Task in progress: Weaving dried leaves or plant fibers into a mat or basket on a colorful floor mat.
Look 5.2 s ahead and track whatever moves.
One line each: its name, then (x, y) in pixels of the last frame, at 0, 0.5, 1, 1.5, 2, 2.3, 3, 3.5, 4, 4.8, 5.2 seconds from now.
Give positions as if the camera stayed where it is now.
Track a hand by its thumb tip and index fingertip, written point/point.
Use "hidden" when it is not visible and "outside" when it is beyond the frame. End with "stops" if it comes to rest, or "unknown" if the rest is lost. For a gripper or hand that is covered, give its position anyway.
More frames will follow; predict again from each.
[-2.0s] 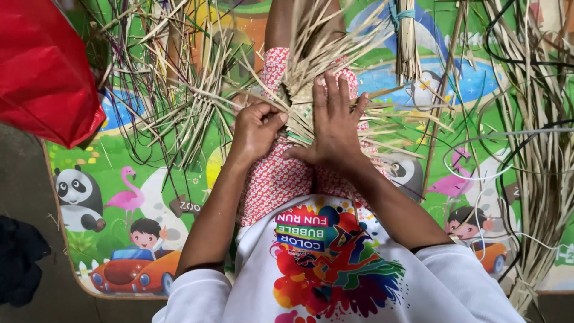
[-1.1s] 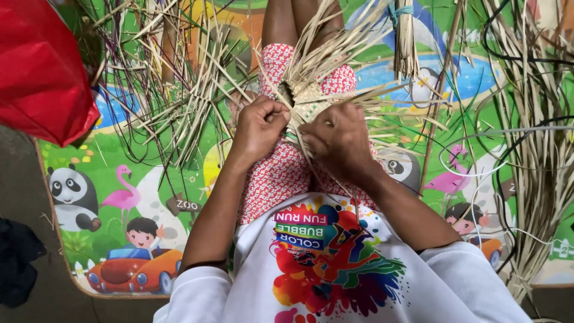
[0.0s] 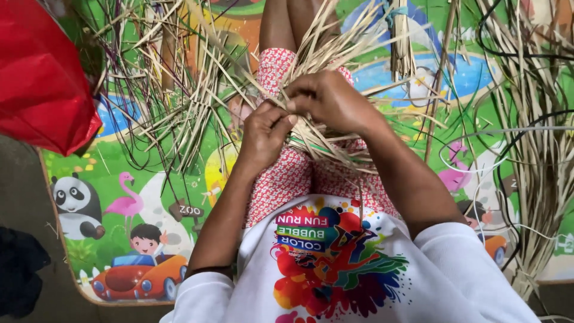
partly woven straw basket with loose strands: (309, 121) (307, 102) (309, 112) (311, 102) (312, 102) (312, 98) (313, 98) (318, 98) (317, 99) (315, 97) (312, 95)
left hand: (293, 119)/(291, 126) (292, 116)/(293, 117) (305, 115)/(305, 123) (292, 105)/(294, 118) (306, 107)/(298, 120) (304, 104)/(298, 115) (296, 98)/(294, 101) (290, 120)/(292, 109) (295, 110)/(287, 109) (299, 109)/(295, 108) (296, 117)/(298, 113)
right hand: (291, 108)/(289, 103) (311, 132)/(311, 123) (305, 99)/(299, 102) (311, 125)/(316, 130) (296, 132)/(320, 132) (298, 125)/(307, 135) (305, 126)/(312, 134) (311, 126)/(317, 133) (311, 126)/(320, 133) (305, 126)/(313, 131) (306, 125)/(315, 129)

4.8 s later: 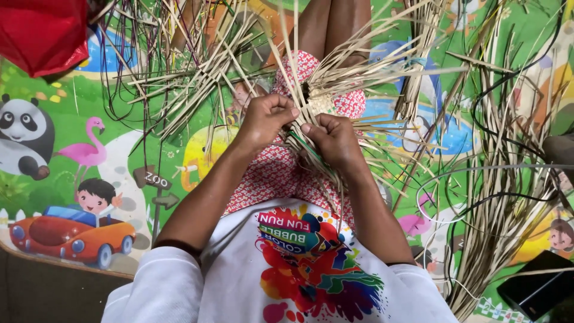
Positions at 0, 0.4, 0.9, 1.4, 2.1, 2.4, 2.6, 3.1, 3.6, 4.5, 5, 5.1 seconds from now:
partly woven straw basket with loose strands: (319, 107) (319, 104) (317, 99) (321, 92) (317, 90) (315, 93) (317, 95) (323, 91) (313, 90) (307, 95) stops
left hand: (300, 112)/(294, 109) (296, 119)/(300, 115) (298, 118)/(294, 113) (319, 95)/(306, 112) (309, 96)/(298, 110) (312, 99)/(297, 113) (310, 97)/(298, 114) (319, 88)/(309, 109) (313, 85)/(302, 106) (296, 90)/(293, 89) (293, 96)/(291, 94) (291, 98)/(289, 95)
right hand: (302, 130)/(308, 137) (303, 130)/(311, 137) (298, 129)/(301, 127) (301, 124)/(309, 122) (328, 104)/(325, 97) (317, 72)/(321, 93) (310, 72)/(316, 81) (254, 171)/(241, 159) (278, 140)/(317, 55) (282, 125)/(321, 67) (288, 125)/(318, 69) (290, 126)/(317, 69)

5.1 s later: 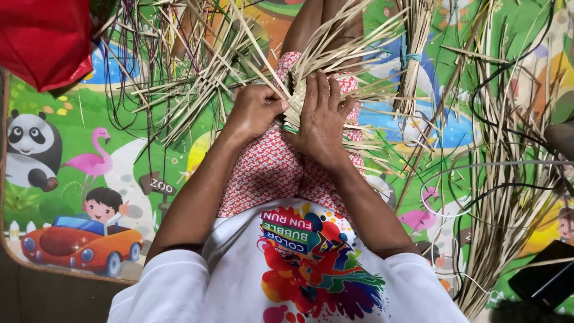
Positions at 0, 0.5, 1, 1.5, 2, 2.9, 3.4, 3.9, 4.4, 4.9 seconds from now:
partly woven straw basket with loose strands: (300, 105) (302, 105) (303, 106) (301, 105) (307, 107) (315, 103) (312, 108) (310, 113) (312, 102) (313, 102)
left hand: (286, 106)/(285, 104) (290, 107)/(291, 102) (287, 109)/(287, 107) (287, 111)/(285, 111) (287, 115)/(291, 112) (291, 113)/(298, 109) (295, 108)/(297, 112) (298, 115)/(297, 118) (293, 109)/(290, 110) (299, 107)/(296, 113)
right hand: (287, 134)/(311, 76) (285, 141)/(313, 78) (285, 143)/(315, 78) (282, 144)/(313, 78) (281, 104)/(279, 96) (311, 126)/(319, 127) (302, 97)/(296, 97) (292, 95)/(296, 94) (308, 129)/(302, 130) (312, 125)/(315, 129)

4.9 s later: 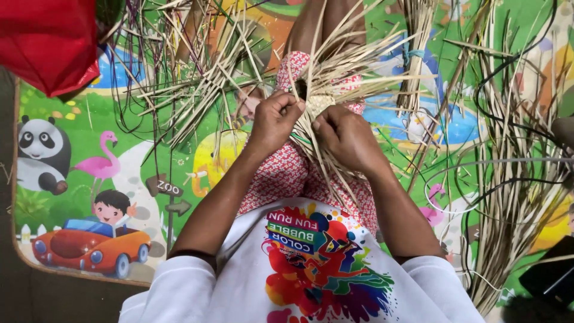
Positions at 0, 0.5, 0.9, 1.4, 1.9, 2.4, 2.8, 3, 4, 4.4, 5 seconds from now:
partly woven straw basket with loose strands: (318, 101) (318, 106) (314, 103) (325, 92) (317, 88) (317, 89) (316, 90) (316, 89) (316, 86) stops
left hand: (304, 107)/(301, 113) (305, 109)/(294, 119) (295, 101)/(288, 115) (320, 93)/(310, 102) (294, 76)/(286, 89) (273, 108)/(275, 104) (253, 64)/(255, 72) (181, 28)/outside (294, 94)/(290, 91) (290, 101)/(298, 97) (292, 95)/(292, 95)
right hand: (317, 124)/(320, 128) (336, 71)/(315, 83) (316, 137)/(312, 136) (313, 112)/(319, 123) (305, 107)/(306, 116) (307, 107)/(309, 118) (306, 108)/(310, 119) (306, 106)/(310, 118) (306, 105)/(308, 112) (307, 103)/(308, 111) (303, 110)/(306, 110)

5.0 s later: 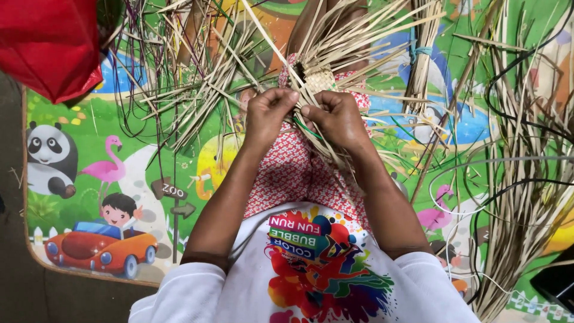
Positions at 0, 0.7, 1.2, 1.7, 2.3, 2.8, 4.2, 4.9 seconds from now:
partly woven straw basket with loose strands: (318, 85) (321, 93) (322, 98) (325, 99) (324, 98) (315, 97) (306, 101) (321, 102)
left hand: (297, 97)/(296, 97) (308, 87)/(302, 102) (316, 93)/(300, 108) (318, 95)/(304, 109) (309, 96)/(312, 101) (314, 87)/(299, 98) (290, 102)/(288, 101) (296, 105)/(296, 101)
right hand: (308, 112)/(310, 112) (306, 129)/(325, 135) (332, 79)/(336, 85) (336, 75)/(337, 91) (300, 81)/(308, 45) (288, 126)/(320, 81) (283, 122)/(311, 87) (306, 137)/(311, 128)

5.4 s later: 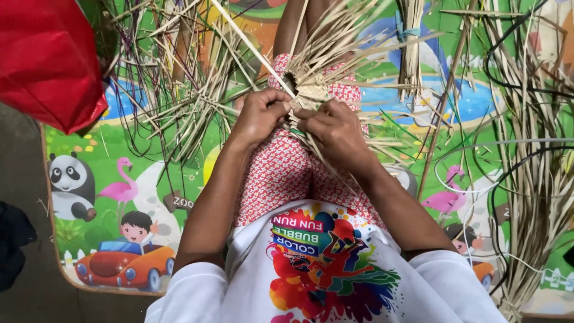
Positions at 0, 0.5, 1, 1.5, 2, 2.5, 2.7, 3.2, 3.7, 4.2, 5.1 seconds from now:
partly woven straw basket with loose strands: (310, 98) (314, 96) (312, 107) (309, 106) (313, 102) (315, 112) (313, 114) (316, 105) (317, 97) (313, 99) (314, 94)
left hand: (289, 107)/(294, 100) (293, 110)/(298, 107) (297, 108)/(294, 110) (291, 104)/(290, 111) (299, 102)/(297, 113) (306, 105)/(305, 112) (301, 108)/(303, 106) (305, 101)/(296, 115) (304, 98)/(298, 112) (240, 44)/(244, 43) (287, 100)/(288, 102)
right hand: (295, 128)/(302, 129) (310, 120)/(317, 121) (297, 95)/(291, 96) (303, 110)/(301, 110) (317, 118)/(324, 118) (308, 90)/(313, 106) (308, 102)/(306, 106) (316, 120)/(325, 127) (303, 116)/(307, 129) (300, 116)/(309, 127) (305, 110)/(306, 119)

